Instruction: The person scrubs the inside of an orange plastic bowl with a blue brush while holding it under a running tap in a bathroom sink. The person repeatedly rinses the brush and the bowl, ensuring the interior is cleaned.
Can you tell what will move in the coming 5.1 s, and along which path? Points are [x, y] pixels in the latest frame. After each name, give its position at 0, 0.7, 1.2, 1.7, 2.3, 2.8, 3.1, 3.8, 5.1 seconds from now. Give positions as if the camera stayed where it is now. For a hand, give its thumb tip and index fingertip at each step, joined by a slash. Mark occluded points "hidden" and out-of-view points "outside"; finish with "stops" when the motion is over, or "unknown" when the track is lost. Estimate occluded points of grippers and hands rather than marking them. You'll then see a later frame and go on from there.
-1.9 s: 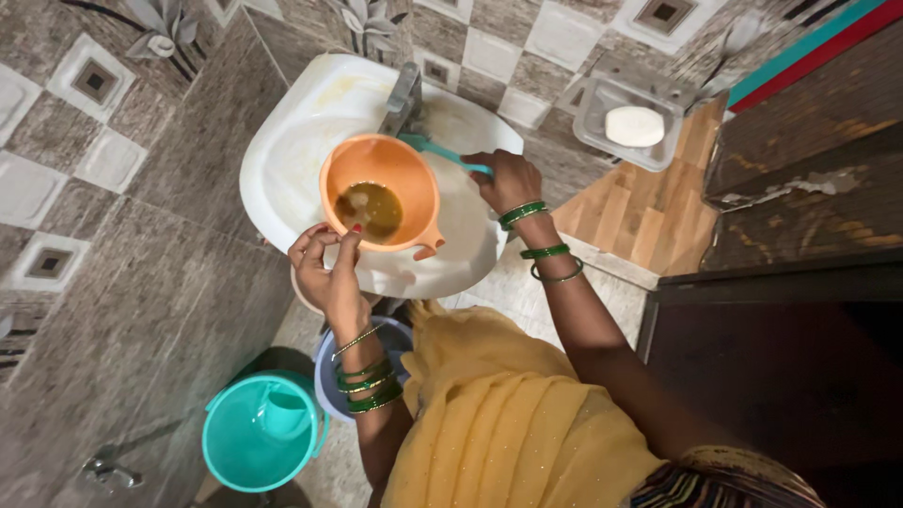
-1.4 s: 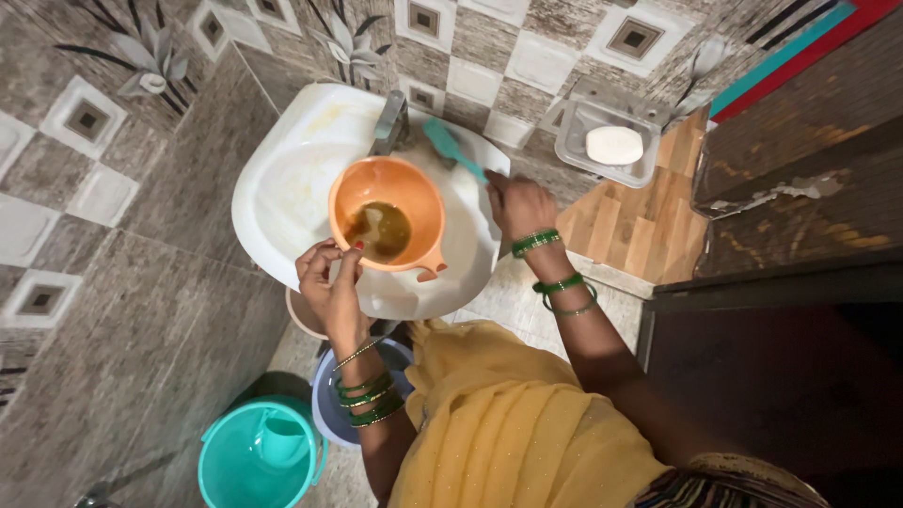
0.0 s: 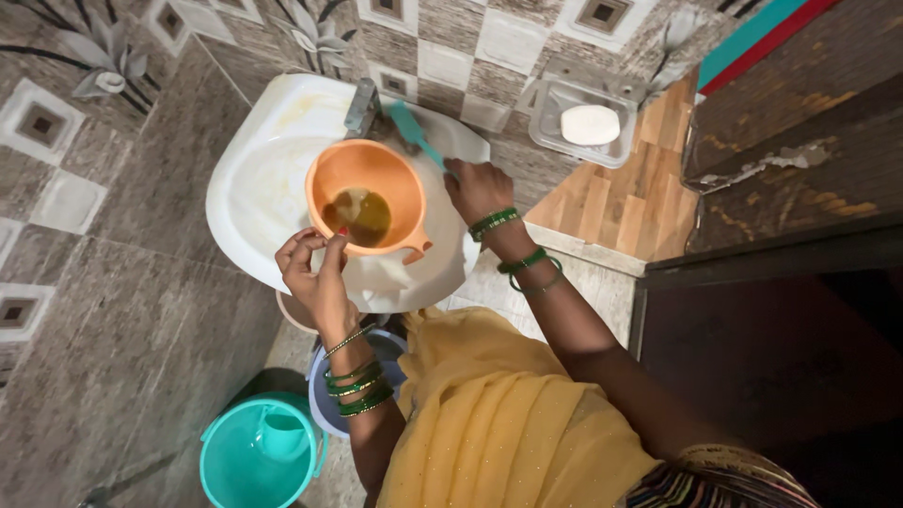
turquoise scrub brush: [419, 138] [428, 148] [434, 139] [435, 168] [454, 203] [464, 205] [443, 175] [417, 128] [447, 150]
right hand: [450, 177]/[451, 164] [455, 180]/[456, 166] [462, 168]/[463, 155] [466, 201]/[463, 184] [479, 225]/[472, 210] [493, 223]/[489, 206] [478, 199]/[476, 183] [450, 153]/[447, 141] [469, 179]/[468, 164]

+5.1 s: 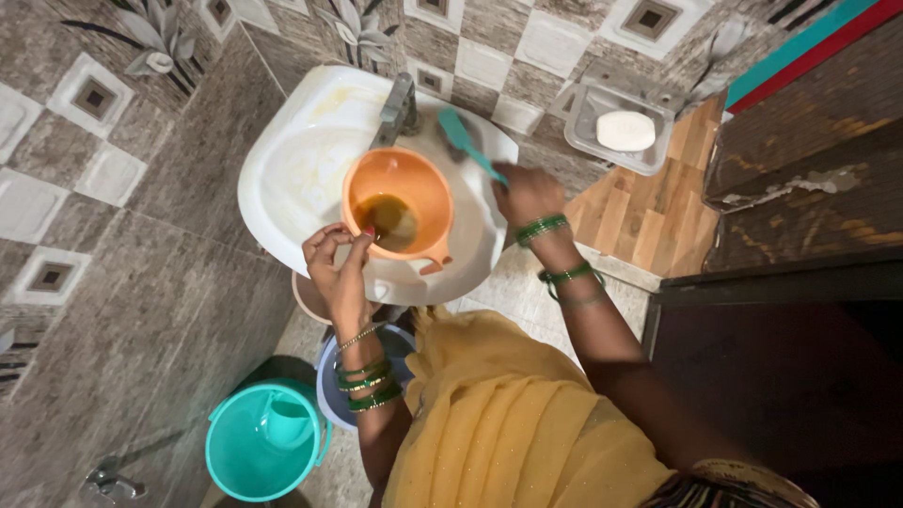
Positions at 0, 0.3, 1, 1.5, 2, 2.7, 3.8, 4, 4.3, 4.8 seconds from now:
orange plastic mug: [398, 202] [394, 198] [396, 201] [414, 203] [415, 205] [406, 201] [416, 205] stops
turquoise scrub brush: [473, 150] [451, 157] [462, 157] [491, 168] [489, 167] [465, 159] [468, 153] [456, 148] [488, 160] [494, 169]
left hand: [365, 232]/[357, 244] [363, 231]/[356, 243] [366, 231]/[358, 243] [382, 230]/[373, 242] [382, 230]/[372, 241] [377, 229]/[367, 239] [388, 230]/[376, 237] stops
right hand: [492, 181]/[492, 165] [477, 195]/[477, 177] [483, 192]/[485, 171] [512, 207]/[514, 185] [510, 204]/[511, 182] [489, 193]/[491, 173] [490, 186]/[496, 167] [481, 187]/[483, 168] [517, 197]/[516, 176] [519, 210]/[520, 185]

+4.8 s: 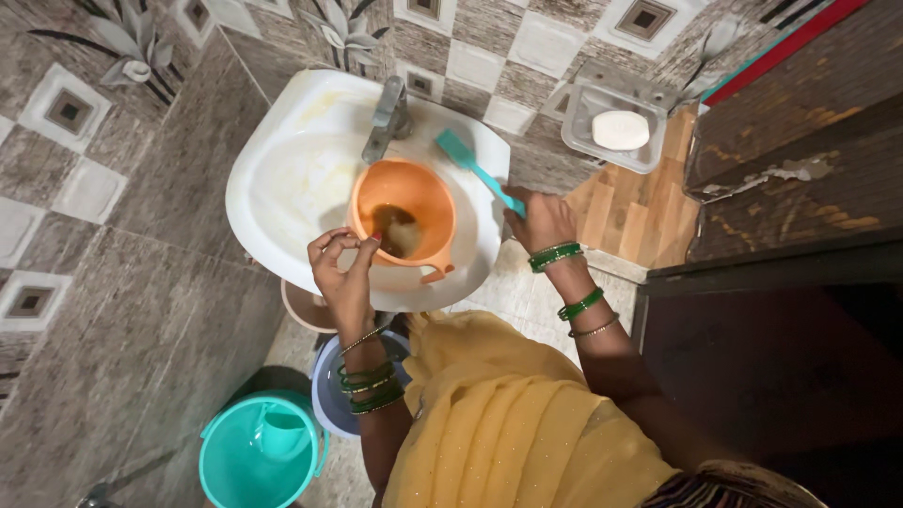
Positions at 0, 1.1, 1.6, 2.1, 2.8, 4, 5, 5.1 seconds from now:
turquoise scrub brush: [478, 171] [472, 176] [466, 172] [451, 163] [453, 140] [464, 149] [437, 140] [446, 152]
right hand: [505, 211]/[505, 186] [502, 216]/[498, 191] [498, 209]/[492, 188] [480, 201]/[479, 179] [482, 161]/[482, 165] [481, 169]/[481, 177] [470, 167]/[472, 170] [478, 180]/[479, 181]

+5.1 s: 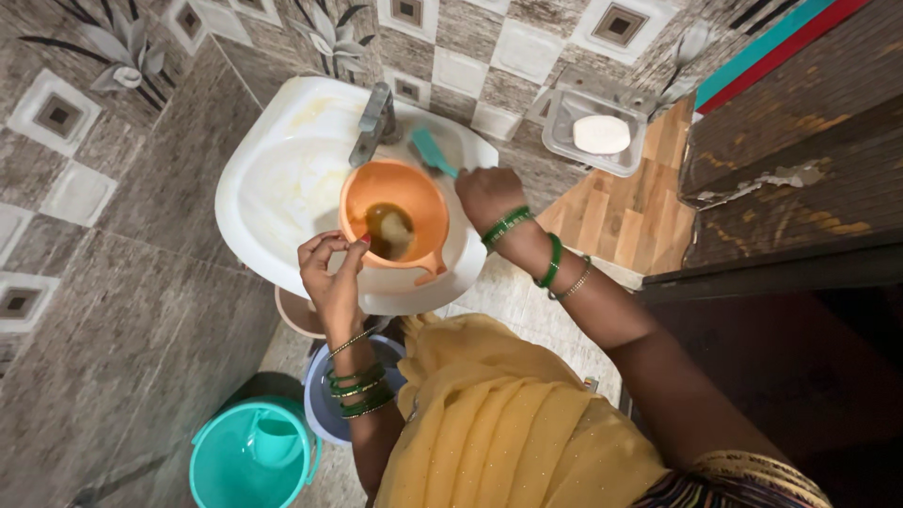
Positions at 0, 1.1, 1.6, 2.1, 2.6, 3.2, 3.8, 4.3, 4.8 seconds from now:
orange plastic mug: [395, 213] [371, 252] [376, 276] [372, 275] [399, 312] [422, 338] [426, 320] [403, 321] [378, 294]
turquoise scrub brush: [440, 159] [469, 239] [463, 255] [432, 234] [419, 244] [438, 254] [462, 247] [446, 245] [384, 229]
left hand: [363, 241]/[355, 251] [384, 311]/[389, 322] [414, 331]/[431, 340] [408, 336]/[422, 340] [387, 371]/[392, 376] [391, 388]/[392, 393] [403, 376]/[408, 383] [398, 383]/[406, 386] [384, 356]/[392, 358]
right hand: [471, 187]/[473, 188] [490, 231]/[482, 223] [502, 242]/[488, 237] [428, 241]/[419, 234] [455, 237]/[439, 230] [475, 246]/[456, 239] [486, 239]/[471, 232] [482, 236]/[460, 231] [418, 241]/[403, 231]

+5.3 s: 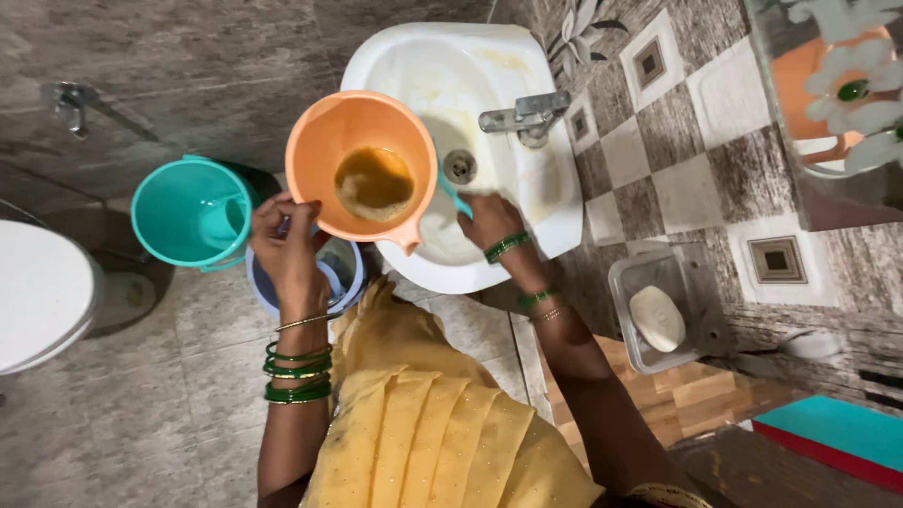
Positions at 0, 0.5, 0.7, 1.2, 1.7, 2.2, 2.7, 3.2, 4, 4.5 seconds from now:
orange plastic mug: [361, 165] [357, 151] [361, 150] [369, 156] [375, 159] [377, 162] [348, 102] [342, 94] [352, 96] [369, 107]
turquoise scrub brush: [451, 193] [458, 207] [459, 165] [472, 154] [476, 158] [472, 155] [451, 96] [470, 91] [475, 87] [492, 132]
left hand: [310, 203]/[307, 216] [324, 197]/[318, 211] [324, 198]/[321, 214] [332, 201]/[324, 212] [336, 198]/[325, 209] [337, 205]/[326, 214] [305, 147]/[296, 154] [291, 125]/[279, 134] [296, 125]/[283, 132] [311, 128]/[293, 135]
right hand: [459, 212]/[461, 197] [482, 235]/[479, 223] [476, 195]/[477, 195] [478, 191]/[480, 199] [488, 202]/[490, 190] [485, 198]/[485, 191] [457, 151]/[457, 123] [484, 146]/[478, 117] [474, 148]/[482, 120] [488, 190]/[502, 160]

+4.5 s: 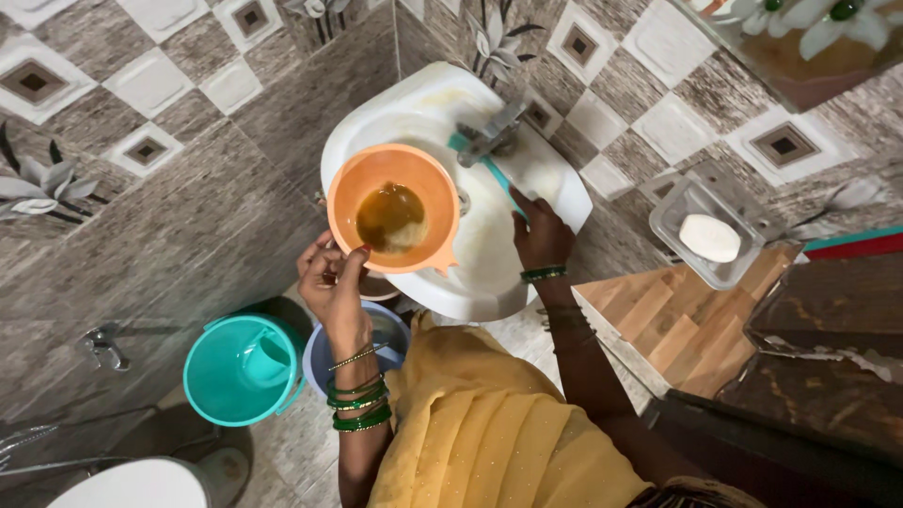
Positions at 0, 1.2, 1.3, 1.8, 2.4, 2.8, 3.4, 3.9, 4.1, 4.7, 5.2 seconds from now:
orange plastic mug: [394, 207] [402, 211] [403, 212] [416, 214] [417, 228] [406, 226] [371, 227] [369, 227] [385, 220] [382, 223] [352, 223]
turquoise scrub brush: [491, 168] [500, 170] [498, 166] [487, 154] [489, 152] [471, 140] [460, 176] [476, 233] [457, 200] [447, 237] [440, 248]
left hand: [359, 250]/[350, 263] [367, 251]/[357, 263] [367, 251]/[358, 262] [384, 256]/[378, 267] [399, 275]/[394, 287] [388, 277]/[383, 287] [360, 280]/[358, 294] [358, 281]/[353, 293] [370, 273]/[363, 282] [364, 274]/[362, 284] [340, 281]/[339, 292]
right hand: [514, 214]/[512, 185] [521, 218]/[518, 190] [519, 212]/[516, 185] [513, 196]/[507, 172] [518, 195]/[512, 168] [500, 187]/[495, 158] [484, 203]/[482, 190] [503, 255]/[500, 248] [481, 228]/[480, 226] [462, 246]/[460, 244] [461, 258]/[446, 243]

